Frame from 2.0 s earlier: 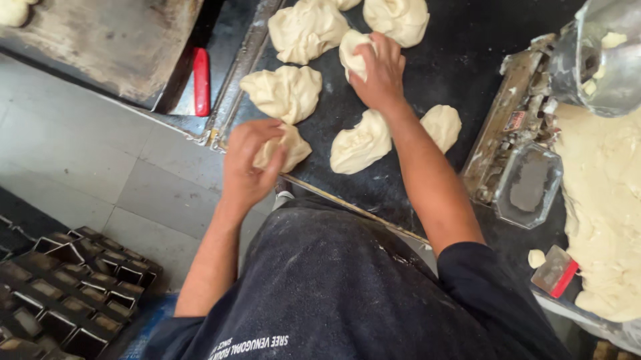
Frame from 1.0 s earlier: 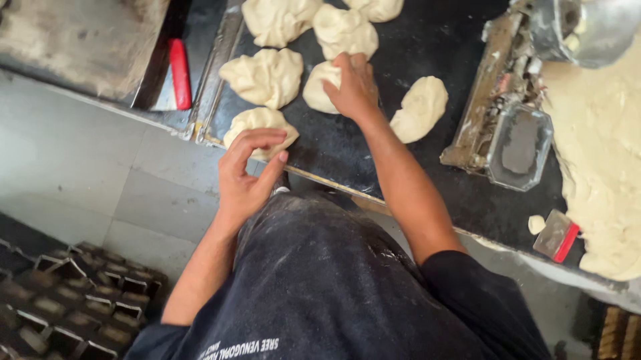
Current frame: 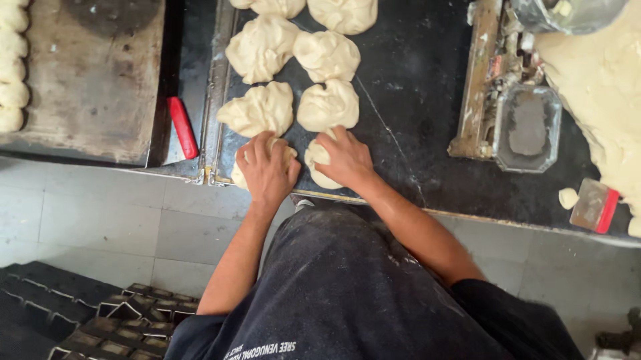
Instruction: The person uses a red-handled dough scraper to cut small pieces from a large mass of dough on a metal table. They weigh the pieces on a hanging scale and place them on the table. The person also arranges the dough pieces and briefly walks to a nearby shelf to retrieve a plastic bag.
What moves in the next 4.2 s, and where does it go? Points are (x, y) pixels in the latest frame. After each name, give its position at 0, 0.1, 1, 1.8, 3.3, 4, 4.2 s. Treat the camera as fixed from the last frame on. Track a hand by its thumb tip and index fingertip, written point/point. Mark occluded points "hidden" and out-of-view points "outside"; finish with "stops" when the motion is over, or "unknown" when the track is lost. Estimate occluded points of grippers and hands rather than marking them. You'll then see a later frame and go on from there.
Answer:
lumpy dough portion: (325, 161) (326, 163) (266, 165) stops
lumpy dough portion: (262, 165) (260, 166) (185, 164) stops
small dough ball: (568, 198) (568, 198) (568, 198) (574, 217) (506, 220) (483, 216) (477, 214)
small dough ball: hidden hidden hidden hidden (536, 221) (603, 158) (595, 164)
left hand: (294, 159)/(284, 143) (294, 160)/(286, 141) (498, 187)/(490, 181) (589, 219)/(584, 205) (509, 223)/(511, 217) (472, 212)/(488, 213) (496, 209)/(497, 212)
right hand: (315, 164)/(316, 140) (317, 170)/(319, 142) (567, 238)/(576, 228) (577, 222)/(586, 207) (526, 230)/(527, 224) (615, 165)/(600, 148) (598, 166)/(591, 146)

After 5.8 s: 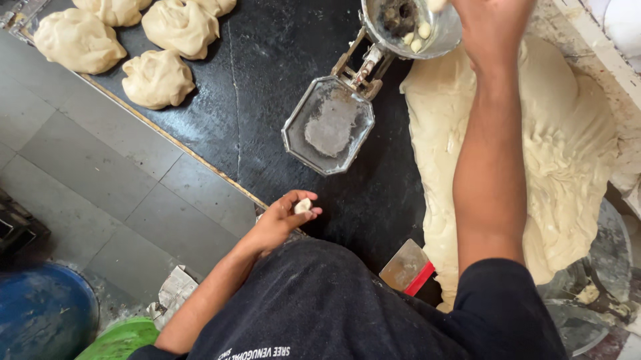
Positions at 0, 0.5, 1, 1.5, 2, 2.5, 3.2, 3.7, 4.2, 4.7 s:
red-handled dough scraper: (408, 268) (408, 268) (389, 263) (378, 263) (408, 288) (442, 283) (376, 239) (423, 279) (399, 181) (427, 223)
large mass of dough: (536, 155) (536, 155) (536, 155) (536, 155) (536, 155) (536, 155) (552, 291) (508, 256) (510, 252) (526, 261)
small dough ball: (302, 207) (310, 202) (356, 216) (360, 223) (354, 200) stops
left hand: (306, 214)/(313, 199) (312, 194)/(318, 193) (343, 220)/(353, 210) (344, 225)/(357, 215) (402, 257)/(396, 246) (452, 294)/(435, 274) (413, 215)/(413, 207) (409, 232)/(415, 205) (402, 227)/(398, 205) (403, 237)/(416, 207)

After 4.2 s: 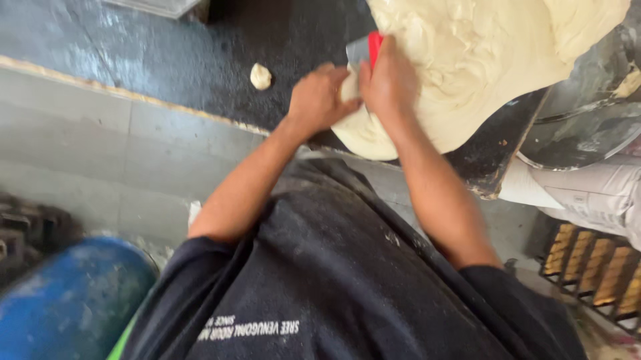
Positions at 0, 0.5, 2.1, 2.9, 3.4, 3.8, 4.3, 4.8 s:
red-handled dough scraper: (365, 54) (416, 94) (392, 106) (390, 101) (392, 101) (390, 96) (391, 94) (420, 116)
large mass of dough: (476, 60) (495, 61) (518, 47) stops
small dough ball: (260, 76) (260, 76) hidden hidden (353, 100) (370, 79) stops
round dough portion: hidden (363, 118) (325, 84) (245, 5) (245, 5) (245, 5) outside (182, 50)
left hand: (358, 100)/(347, 73) (360, 111)/(363, 64) (335, 112)/(327, 59) (330, 126)/(337, 89) (355, 134)/(358, 101) (334, 45)/outside outside (175, 52)/(98, 14)
right hand: (364, 59)/(384, 40) (410, 96)/(432, 77) (394, 91)/(412, 74) (394, 88)/(406, 71) (395, 86)/(408, 69) (394, 82)/(405, 67) (398, 78)/(410, 62) (432, 108)/(455, 88)

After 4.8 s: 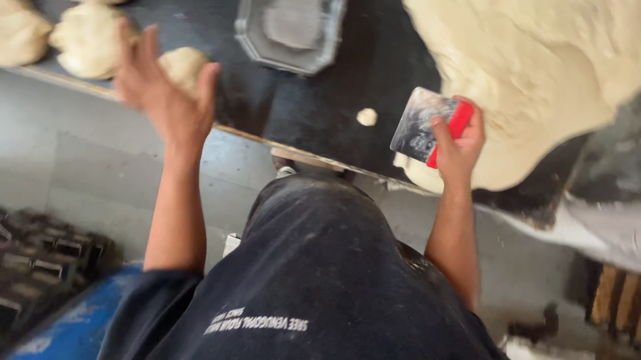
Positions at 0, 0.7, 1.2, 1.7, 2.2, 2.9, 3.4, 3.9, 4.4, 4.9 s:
red-handled dough scraper: (431, 127) (530, 154) (491, 102) (579, 148) (573, 160) (541, 118) (542, 120) (537, 124) (538, 121) (535, 118)
large mass of dough: (526, 70) (557, 112) (582, 100) (572, 99) (602, 109) (604, 47) stops
small dough ball: (367, 117) (367, 117) (367, 117) (367, 117) (367, 117) (367, 117) (367, 117) (367, 117) (367, 117) (431, 109)
dough portion with pointed tip: hidden hidden hidden (457, 143) (461, 142) (451, 126) (431, 83) (396, 12) stops
left hand: (213, 74)/(155, 43) (471, 180)/(471, 135) (480, 164)/(474, 133) (491, 172)/(499, 126) (484, 154)/(499, 125) (484, 143)/(497, 108) unknown
right hand: (441, 120)/(462, 102) (515, 154)/(527, 145) (475, 110)/(485, 97) (572, 141)/(584, 136) (564, 153)/(577, 143) (544, 106)/(548, 94) (549, 113)/(551, 95) (545, 117)/(548, 99) (547, 112)/(549, 95) (542, 108)/(545, 94)

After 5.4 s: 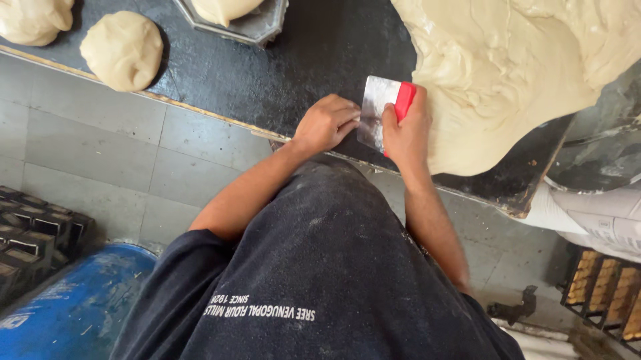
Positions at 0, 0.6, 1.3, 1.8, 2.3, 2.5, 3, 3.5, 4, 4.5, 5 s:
red-handled dough scraper: (387, 114) (370, 94) (391, 119) (467, 123) (441, 113) (414, 107) (332, 78) stops
small dough ball: (357, 120) (348, 123) (369, 133) (382, 139) (360, 137) (338, 139) (254, 127) (176, 89) (175, 73) (151, 68) (221, 84)
dough portion with pointed tip: (226, 8) (226, 8) (226, 8) (226, 8) (226, 8) (226, 8) (226, 8) (226, 8) outside outside outside
left hand: (356, 126)/(356, 117) (342, 132)/(350, 116) (268, 91)/(231, 68) (381, 142)/(393, 123) (364, 137)/(360, 131) (340, 138)/(342, 129) (246, 122)/(252, 107) (157, 87)/(163, 79) (162, 71)/(160, 64) (129, 58)/(118, 44) (216, 85)/(217, 58)
right hand: (390, 105)/(404, 88) (380, 80)/(400, 64) (403, 106)/(423, 88) (471, 117)/(494, 106) (450, 101)/(477, 83) (407, 110)/(446, 86) (243, 132)/(239, 120) outside outside outside outside

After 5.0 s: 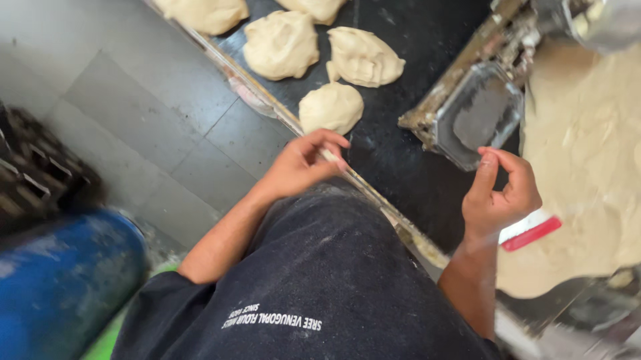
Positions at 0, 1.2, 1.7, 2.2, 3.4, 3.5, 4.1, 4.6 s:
red-handled dough scraper: (529, 229) outside (621, 246) (603, 222) (598, 268) (589, 263) (576, 249) (616, 288)
large mass of dough: (583, 170) (583, 170) (587, 217) (615, 229) (633, 252) stops
oval dough portion: hidden hidden hidden hidden (535, 241) (534, 241) (552, 164) (552, 161)
left hand: (338, 164)/(346, 144) (552, 248)/(541, 206) (551, 249)/(559, 213) (555, 250)/(547, 205) (527, 255)/(556, 237) (525, 255)/(554, 238) (580, 189)/(579, 154) (589, 260)/(596, 241)
right hand: (492, 150)/(490, 148) (639, 278)/outside (592, 239)/(606, 230) (575, 212)/(593, 204) (573, 254)/(602, 249) (562, 252)/(592, 246) (567, 234)/(593, 228) (609, 279)/(640, 282)

